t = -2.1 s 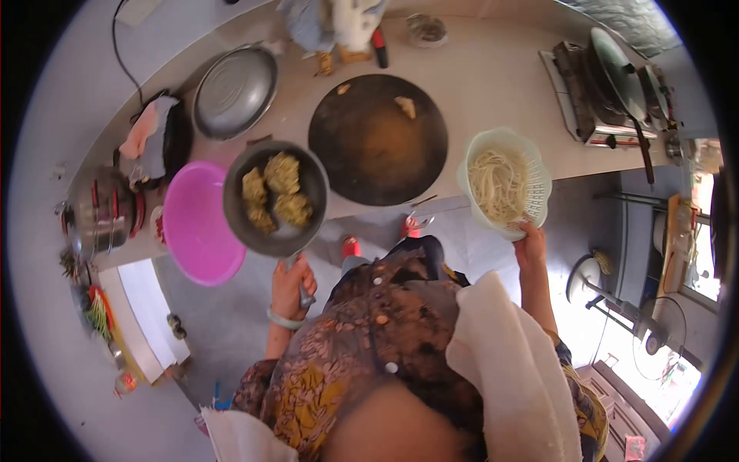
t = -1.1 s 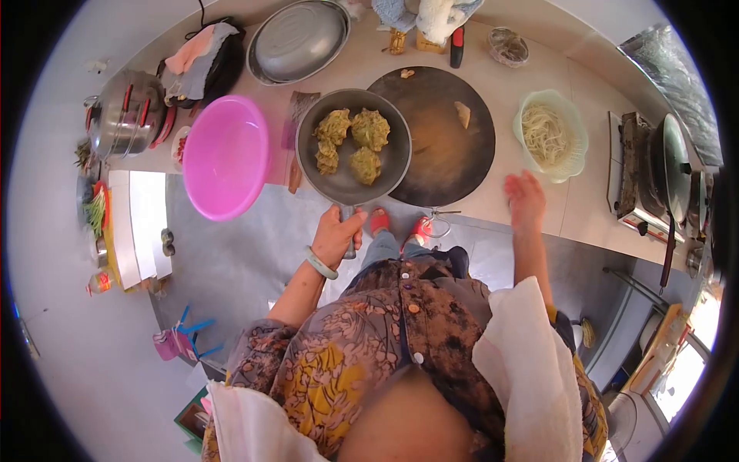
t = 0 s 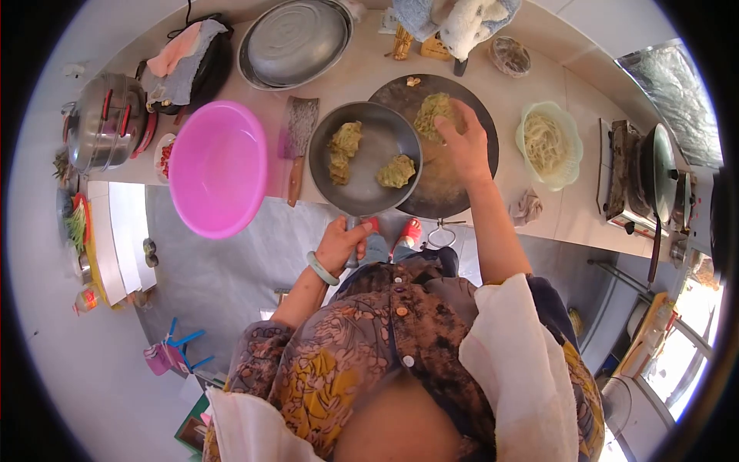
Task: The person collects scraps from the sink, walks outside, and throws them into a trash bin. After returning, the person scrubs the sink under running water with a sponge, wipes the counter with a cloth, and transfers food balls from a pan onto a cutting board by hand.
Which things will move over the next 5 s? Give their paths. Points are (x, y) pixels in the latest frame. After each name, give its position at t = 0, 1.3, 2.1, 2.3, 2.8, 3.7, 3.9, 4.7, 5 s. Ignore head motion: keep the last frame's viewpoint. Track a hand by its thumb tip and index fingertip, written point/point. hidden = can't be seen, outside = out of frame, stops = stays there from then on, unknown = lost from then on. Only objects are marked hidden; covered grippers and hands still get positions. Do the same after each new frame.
small grey frying pan: (365, 158) (351, 174) (366, 189) (362, 186) (341, 177) (344, 183) (330, 185) (355, 182) (358, 185)
round green food ball: (396, 171) (459, 160) stops
oval green food ball: (345, 140) (331, 154) (366, 161) (388, 158) (422, 166) (427, 175) stops
small green food ball: (338, 169) (326, 183) (373, 211) (382, 209) (356, 198) (351, 194) (374, 145) (392, 141) (398, 140)
left hand: (370, 225)/(366, 224) (357, 240)/(352, 239) (366, 258)/(360, 257) (364, 253)/(360, 253) (348, 246)/(344, 244) (359, 251)/(354, 251) (347, 250)/(342, 250) (360, 255)/(355, 253) (360, 257)/(355, 256)
right hand: (437, 120)/(450, 104) (453, 171)/(468, 148) (360, 157)/(373, 146) (392, 156)/(396, 142) (418, 181)/(435, 163) (348, 208)/(348, 183) (366, 158)/(371, 132) (326, 181)/(327, 171) (333, 184)/(333, 178)

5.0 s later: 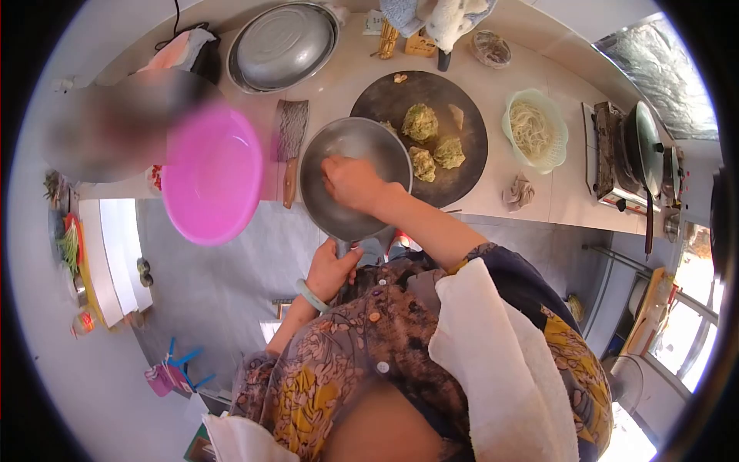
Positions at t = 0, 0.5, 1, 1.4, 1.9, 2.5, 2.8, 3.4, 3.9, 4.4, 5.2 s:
small grey frying pan: (354, 178) (309, 164) (326, 148) (332, 148) (443, 171) (515, 151) (526, 147) (531, 139) (521, 141) stops
pale green colander with noodles: (535, 131) (535, 131) (535, 131) (535, 131) (535, 125) (540, 75) stops
crumpled beige cloth: (518, 193) (518, 193) (518, 193) (518, 193) (518, 193) (518, 193) (518, 193) (518, 195) (543, 197) (556, 213) (465, 279)
left hand: (362, 249)/(356, 248) (321, 233)/(316, 234) (320, 224)/(321, 221) (330, 229)/(329, 223) (447, 252)/(441, 246) (514, 223)/(506, 220) (523, 205)/(517, 203) (532, 180)/(525, 183) (519, 186)/(505, 182) (539, 216)/(532, 207) (446, 277)/(469, 273)
right hand: (329, 179)/(329, 173) (406, 145)/(405, 139) (431, 158)/(432, 142) (551, 177)/(548, 179) (547, 153)/(543, 150) (554, 97)/(549, 96) (556, 106)/(547, 105) (527, 204)/(528, 185) (556, 195)/(548, 193) (562, 233)/(553, 224) (458, 308)/(437, 318)

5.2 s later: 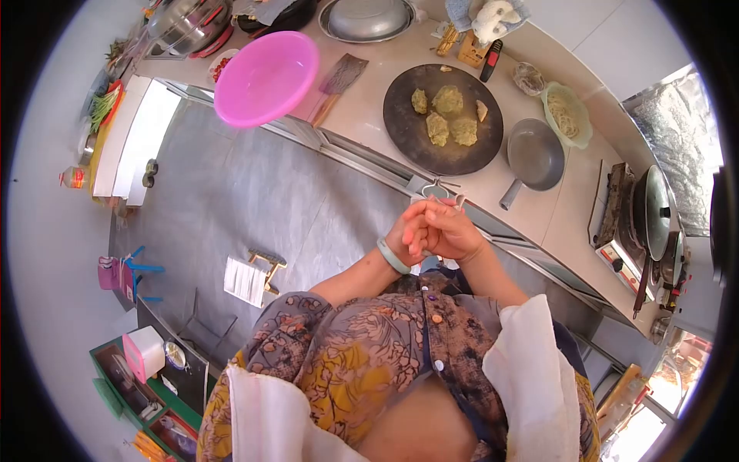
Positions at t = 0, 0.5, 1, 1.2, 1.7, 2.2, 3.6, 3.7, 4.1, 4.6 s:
small grey frying pan: (535, 155) (535, 155) (535, 155) (535, 155) (535, 155) (535, 155) (535, 155) (535, 155) (538, 169) (552, 175)
crumpled beige cloth: (445, 206) (413, 185) (459, 215) (447, 222) (416, 241) (511, 240) (489, 187) (489, 187) (489, 187) (478, 185)
left hand: (427, 199)/(451, 207) (432, 204)/(430, 179) (440, 238)/(443, 205) (437, 269)/(446, 255) (442, 259)/(450, 245) (423, 229)/(429, 228) (445, 210)/(446, 203) (475, 200)/(475, 188) (504, 178)/(511, 159) (522, 196)/(519, 183)
right hand: (430, 213)/(406, 217) (454, 196)/(430, 193) (476, 203)/(464, 198) (432, 230)/(425, 225) (442, 256)/(430, 243) (531, 235)/(530, 228) (521, 247)/(518, 241) (527, 243)/(523, 237) (545, 194)/(538, 199) (567, 195)/(560, 199)

